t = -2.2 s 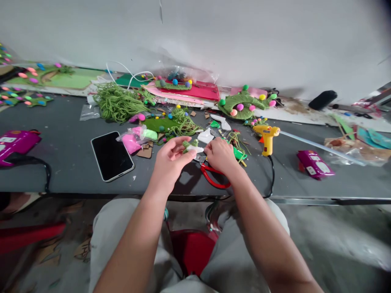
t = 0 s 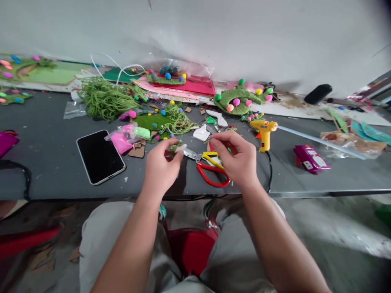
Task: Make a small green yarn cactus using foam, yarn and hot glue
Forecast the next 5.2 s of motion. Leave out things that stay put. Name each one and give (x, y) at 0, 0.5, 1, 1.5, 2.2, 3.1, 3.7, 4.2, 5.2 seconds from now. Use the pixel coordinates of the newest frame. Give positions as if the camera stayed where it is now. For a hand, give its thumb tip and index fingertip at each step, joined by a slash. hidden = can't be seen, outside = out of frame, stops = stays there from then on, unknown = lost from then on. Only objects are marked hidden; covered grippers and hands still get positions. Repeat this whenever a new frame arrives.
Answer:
white foam cactus shape partly wrapped in green yarn: (177, 149) (169, 142) (172, 143) (187, 151) (189, 149) (193, 155) (198, 159) (194, 157) (193, 155)
strand of green yarn: (206, 142) (211, 133) (193, 149) (197, 145) (200, 144) (203, 151) (206, 149) (201, 155) (201, 153)
left hand: (185, 151)/(181, 143) (178, 147)/(173, 137) (175, 145)/(177, 136) (191, 157)/(193, 145) (195, 155)/(194, 146) (199, 158)/(198, 150) (204, 163)/(204, 154) (198, 160)/(200, 155) (198, 160)/(198, 153)
right hand: (214, 141)/(209, 141) (218, 138)/(214, 138) (199, 151)/(195, 149) (201, 144)/(200, 149) (199, 144)/(199, 148) (206, 144)/(204, 141) (209, 148)/(203, 138) (200, 160)/(199, 156) (203, 156)/(200, 156)

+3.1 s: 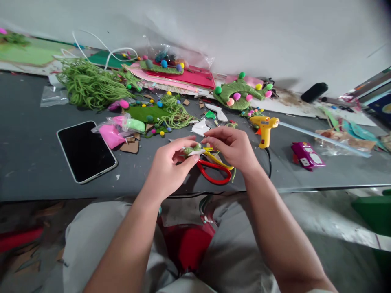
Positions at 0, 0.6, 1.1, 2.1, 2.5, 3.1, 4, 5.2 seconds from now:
white foam cactus shape partly wrapped in green yarn: (193, 151) (199, 155) (194, 153) (193, 151) (193, 151) (193, 151) (181, 141) (196, 150)
strand of green yarn: (205, 147) (208, 145) (202, 151) (202, 149) (202, 149) (201, 151) (197, 145) (204, 146)
left hand: (201, 155)/(199, 146) (206, 160)/(205, 150) (198, 157)/(200, 151) (199, 156)/(199, 149) (198, 155)/(197, 147) (199, 156)/(198, 147) (190, 144)/(181, 135) (198, 155)/(201, 147)
right hand: (208, 139)/(205, 136) (213, 143)/(205, 133) (201, 157)/(199, 152) (204, 152)/(201, 153) (204, 151)/(201, 152) (203, 152)/(201, 153) (204, 146)/(200, 148) (207, 147)/(207, 150)

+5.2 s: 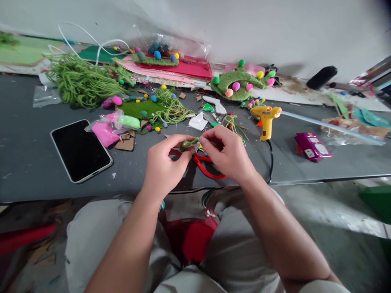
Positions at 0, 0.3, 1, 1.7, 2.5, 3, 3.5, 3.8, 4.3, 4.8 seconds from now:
white foam cactus shape partly wrapped in green yarn: (191, 144) (189, 143) (188, 142) (174, 134) (184, 138) (185, 142) (195, 153) (196, 155) (189, 145) (188, 144)
strand of green yarn: (200, 140) (198, 139) (203, 138) (199, 135) (195, 142) (195, 148) (202, 150) (203, 149) (197, 146) (197, 148)
left hand: (194, 149)/(196, 141) (195, 148)/(193, 140) (196, 148)/(191, 136) (183, 136)/(172, 130) (191, 136)/(183, 134) (193, 142)/(186, 137) (202, 155)/(197, 148) (206, 159)/(201, 153) (197, 144)/(191, 139) (196, 144)/(188, 137)
right hand: (202, 140)/(203, 144) (202, 140)/(202, 144) (210, 137)/(205, 140) (207, 135)/(209, 140) (198, 143)/(200, 145) (199, 152)/(199, 153) (205, 153)/(201, 153) (208, 151)/(206, 153) (206, 152)/(198, 156) (207, 152)/(199, 155)

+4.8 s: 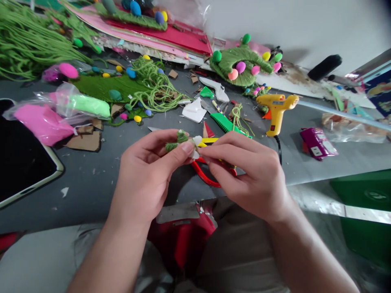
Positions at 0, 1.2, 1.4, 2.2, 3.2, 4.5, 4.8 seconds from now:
white foam cactus shape partly wrapped in green yarn: (184, 144) (194, 161) (192, 157) (181, 142) (192, 155) (196, 156) (194, 152)
strand of green yarn: (197, 150) (205, 157) (202, 155) (197, 148) (203, 152) (204, 148) (203, 149)
left hand: (197, 144)/(185, 134) (204, 164)/(199, 158) (203, 159)/(197, 152) (192, 143)/(177, 133) (204, 158)/(200, 150) (206, 162)/(203, 153) (205, 158)/(202, 149)
right hand: (214, 156)/(200, 161) (212, 161)/(209, 165) (208, 161)/(205, 166) (210, 157)/(198, 155) (209, 157)/(206, 161) (212, 150)/(206, 153) (211, 154)/(207, 157)

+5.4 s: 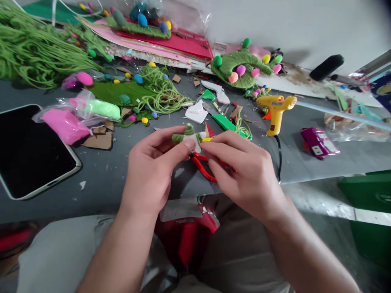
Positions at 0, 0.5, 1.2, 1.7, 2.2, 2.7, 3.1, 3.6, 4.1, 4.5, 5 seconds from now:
white foam cactus shape partly wrapped in green yarn: (188, 138) (202, 156) (189, 140) (190, 138) (204, 158) (194, 144) (191, 140) (205, 156) (193, 142) (195, 147) (188, 143)
strand of green yarn: (200, 143) (207, 146) (198, 149) (202, 147) (210, 148) (203, 149) (204, 146) (209, 145) (204, 149) (209, 145) (200, 147)
left hand: (197, 141)/(187, 129) (210, 160)/(200, 142) (198, 142)/(185, 131) (197, 142)/(183, 129) (214, 162)/(199, 144) (204, 145)/(190, 134) (199, 143)/(187, 130) (213, 161)/(200, 145) (202, 144)/(185, 133) (203, 151)/(188, 137) (200, 143)/(184, 133)
right hand: (215, 156)/(199, 158) (215, 149)/(203, 155) (209, 157)/(197, 157) (214, 155)/(198, 160) (215, 149)/(211, 153) (212, 158)/(202, 159) (219, 158)/(204, 160) (217, 147)/(207, 151) (214, 158)/(207, 163) (214, 148)/(203, 153) (211, 152)/(202, 157)

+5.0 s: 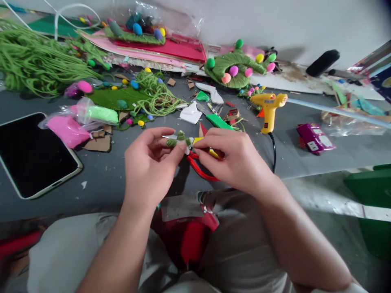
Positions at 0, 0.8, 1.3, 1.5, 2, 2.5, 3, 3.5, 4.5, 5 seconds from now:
white foam cactus shape partly wrapped in green yarn: (180, 142) (186, 147) (182, 142) (189, 149) (184, 145) (193, 154) (184, 143) (194, 154) (193, 154) (186, 144)
strand of green yarn: (192, 146) (196, 148) (196, 145) (197, 145) (196, 149) (199, 147) (196, 148) (198, 146) (200, 144) (198, 148)
left hand: (191, 143)/(176, 133) (196, 149)/(185, 138) (191, 145)/(177, 133) (196, 153)/(185, 138) (193, 146)/(180, 135) (201, 159)/(188, 143) (192, 146)/(179, 135) (200, 159)/(188, 145) (199, 159)/(188, 145) (194, 147)/(180, 136)
right hand: (201, 151)/(194, 156) (202, 150)/(201, 155) (205, 151)/(195, 155) (207, 148)/(195, 153) (204, 154)/(200, 159) (206, 149)/(197, 155) (205, 153)/(198, 158) (207, 147)/(198, 152) (208, 145)/(199, 148) (205, 152)/(200, 158)

